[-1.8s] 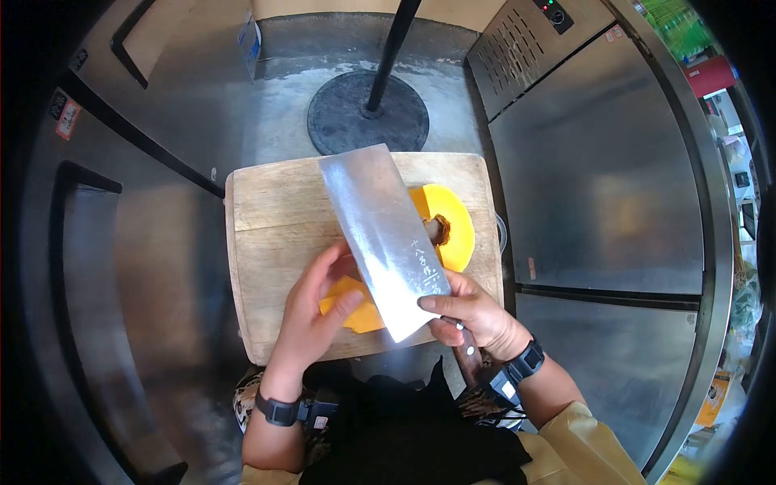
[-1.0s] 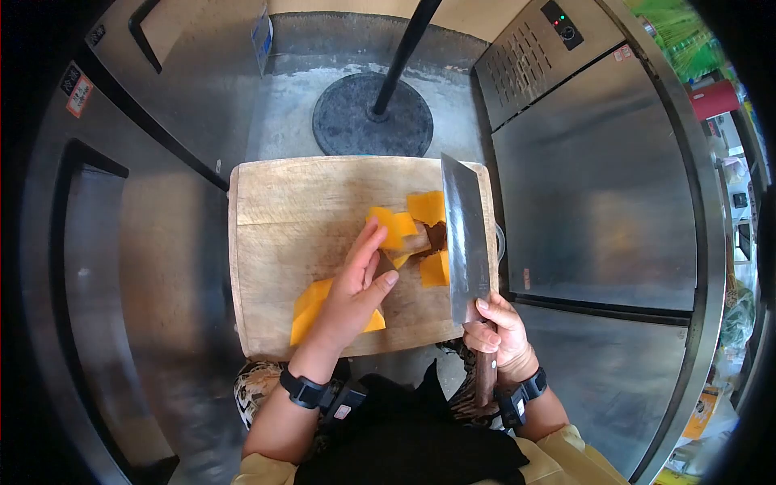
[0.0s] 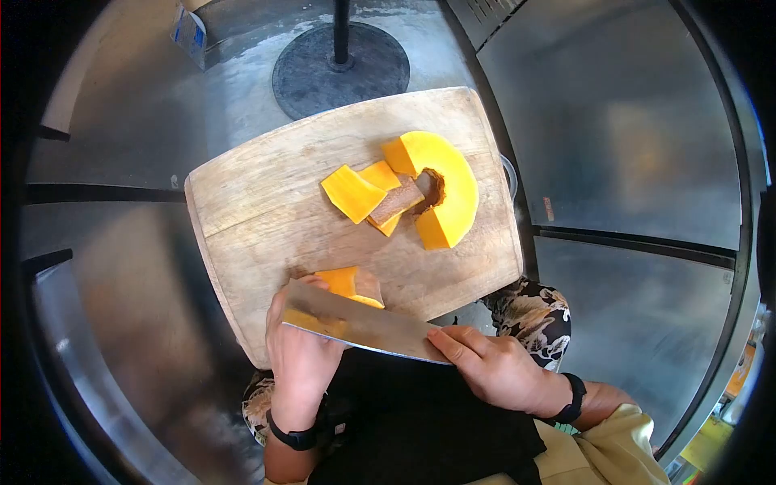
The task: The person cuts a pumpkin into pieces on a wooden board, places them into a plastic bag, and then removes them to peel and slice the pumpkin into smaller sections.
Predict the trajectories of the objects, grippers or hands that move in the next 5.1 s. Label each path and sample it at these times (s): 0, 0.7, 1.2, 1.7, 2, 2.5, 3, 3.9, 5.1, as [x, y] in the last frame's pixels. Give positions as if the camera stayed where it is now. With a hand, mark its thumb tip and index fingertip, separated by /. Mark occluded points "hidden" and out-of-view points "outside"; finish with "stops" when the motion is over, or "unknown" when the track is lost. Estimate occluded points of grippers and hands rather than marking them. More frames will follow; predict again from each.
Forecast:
steel cleaver with wooden handle: [378, 331] [377, 328] [372, 323] [345, 298] [318, 269] [383, 198] [358, 272] [488, 198] [397, 249]
peeled pumpkin wedge: [341, 291] [339, 290] [339, 287] [341, 300] [337, 305] [280, 277] [270, 292] [270, 292] [277, 280]
thin pumpkin peel slice: hidden hidden hidden [361, 284] [361, 284] hidden hidden [375, 201] hidden
left hand: [345, 322]/[324, 291] [346, 333]/[330, 299] [342, 325]/[329, 302] [353, 328]/[323, 288] [350, 336]/[324, 282] [276, 299]/[265, 252] [304, 276]/[327, 245] [371, 227]/[352, 196] [274, 300]/[235, 255]
right hand: [462, 361]/[436, 330] [457, 365]/[436, 332] [448, 363]/[440, 344] [420, 345]/[415, 330] [392, 316]/[379, 296] [411, 250]/[401, 234] [407, 324]/[383, 299] [499, 228]/[492, 220] [421, 295]/[405, 254]

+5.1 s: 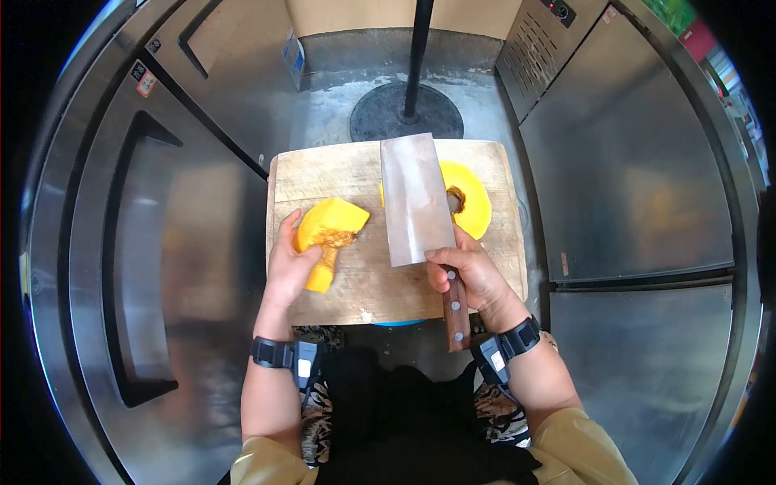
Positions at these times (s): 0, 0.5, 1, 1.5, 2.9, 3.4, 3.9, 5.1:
steel cleaver with wooden handle: [421, 218] [413, 205] [386, 240] [404, 271] [532, 324] [510, 314] stops
peeled pumpkin wedge: [327, 236] [331, 257] [335, 258] [339, 251] [358, 265] stops
left hand: [320, 248]/[302, 211] [317, 242]/[303, 219] [328, 280]/[315, 233] [330, 260]/[299, 231] [339, 273]/[317, 252] [339, 270]/[322, 252] [338, 269]/[325, 250] [321, 254]/[326, 249]
right hand: [431, 253]/[426, 228] [420, 238]/[419, 224] [412, 282]/[414, 265] [428, 323]/[434, 296] [520, 370]/[520, 324] [499, 368]/[498, 320] [492, 369]/[495, 324] [490, 380]/[490, 331]

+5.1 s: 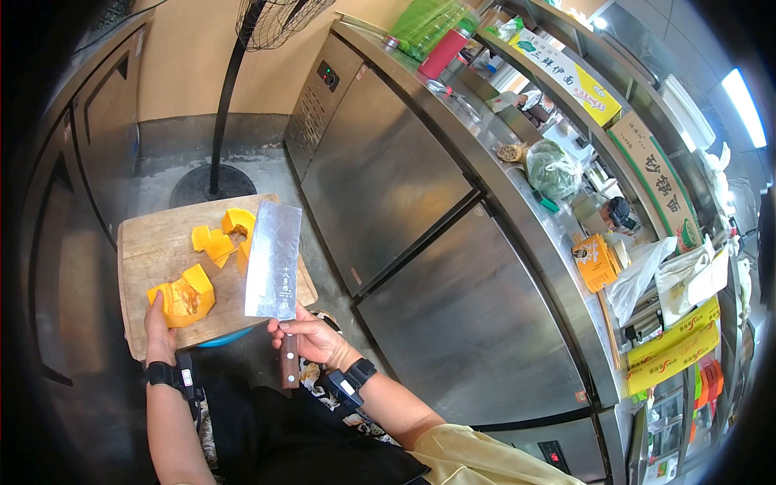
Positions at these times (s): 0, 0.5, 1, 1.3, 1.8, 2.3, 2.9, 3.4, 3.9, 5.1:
steel cleaver with wooden handle: [275, 276] [268, 278] [255, 293] [246, 299] [223, 316] [229, 316] [230, 313] [232, 311] [234, 312] [234, 305]
peeled pumpkin wedge: [184, 297] [186, 299] [195, 301] [195, 301] [192, 300] [193, 299] [194, 300] [199, 299] stops
left hand: [158, 291]/[161, 293] [176, 305]/[168, 289] [174, 292]/[170, 291] [175, 295]/[169, 294] [179, 290]/[171, 288] [181, 291]/[169, 283] [183, 292]/[170, 286] stops
right hand: [283, 328]/[272, 296] [280, 329]/[270, 301] [277, 317]/[270, 315] [266, 328]/[260, 323] [247, 339]/[245, 338] [251, 340]/[249, 336] [254, 342]/[255, 339] [255, 339]/[257, 338] [255, 340]/[255, 336] [252, 332]/[250, 325]

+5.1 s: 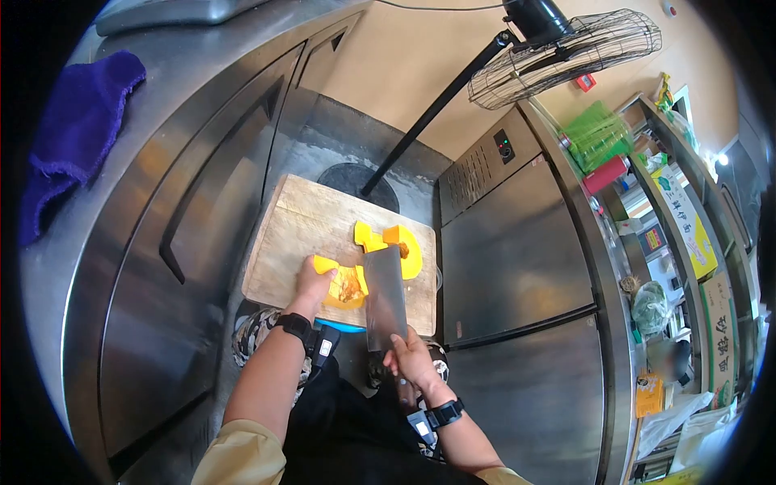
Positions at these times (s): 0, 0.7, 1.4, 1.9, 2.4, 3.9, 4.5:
steel cleaver with wooden handle: [387, 308] [385, 299] [378, 301] [374, 301] [376, 296] [371, 297] [408, 313]
right hand: [392, 336]/[389, 330] [395, 325]/[390, 321] [384, 326]/[380, 321] [376, 326]/[373, 321] [387, 324]/[385, 320] [377, 322]/[371, 319] [413, 342]/[407, 339]

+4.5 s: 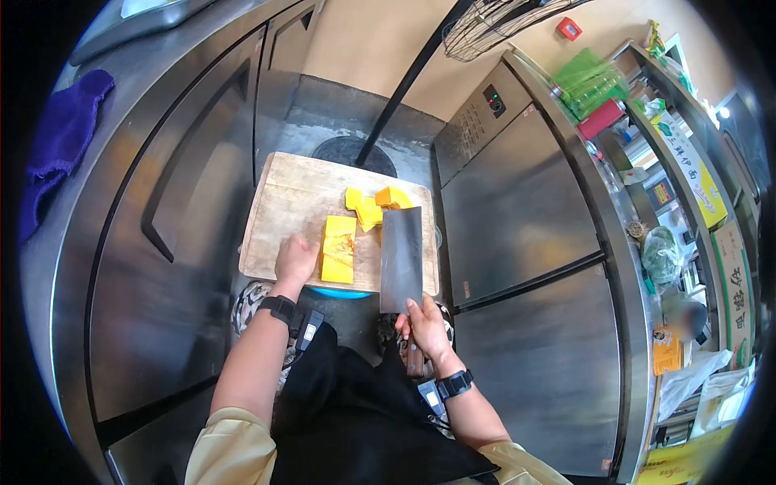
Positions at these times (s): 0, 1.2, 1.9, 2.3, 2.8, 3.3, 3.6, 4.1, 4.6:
steel cleaver with wooden handle: [401, 270] [377, 275] [372, 274] [369, 264] [367, 257] [364, 251] [364, 254] [359, 257] [357, 262]
left hand: [318, 248]/[303, 240] [328, 269]/[314, 230] [322, 269]/[314, 235] [312, 263]/[312, 238] stops
right hand: [409, 300]/[403, 298] [384, 306]/[379, 303] [379, 303]/[375, 300] [379, 291]/[376, 287] [377, 282]/[374, 280] [379, 274]/[375, 273] [379, 276]/[375, 277] [367, 281]/[363, 282] [368, 282]/[364, 284]

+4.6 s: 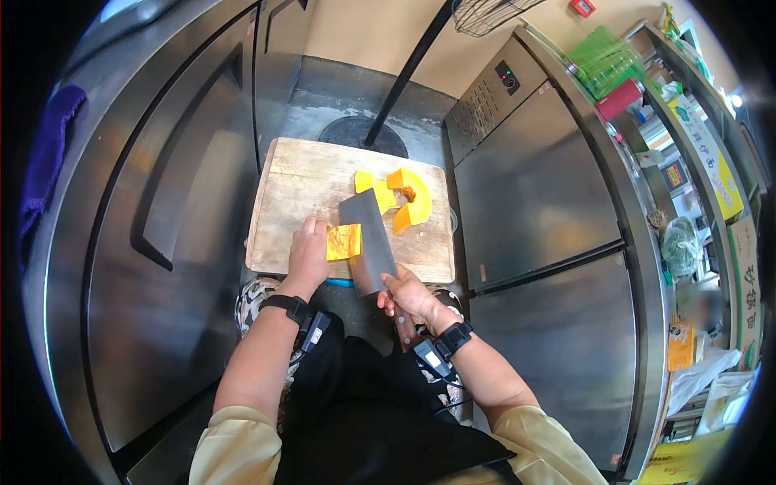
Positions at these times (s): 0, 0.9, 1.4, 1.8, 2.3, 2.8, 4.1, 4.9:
peeled pumpkin wedge: [343, 242] [363, 239] [353, 242] [342, 245] [343, 246] [340, 247] [339, 245] [331, 243]
left hand: [319, 253]/[327, 229] [364, 250]/[354, 224] [346, 242]/[341, 228] [341, 240]/[337, 230] [343, 241]/[339, 234] [339, 241]/[336, 235] [333, 237]/[328, 232] [324, 234]/[324, 228]
right hand: [380, 274]/[376, 275] [380, 289]/[386, 284] [374, 290]/[381, 287] [378, 300]/[383, 294] [375, 298]/[380, 304] [376, 292]/[380, 295] [365, 279]/[361, 272] [371, 288]/[369, 280]

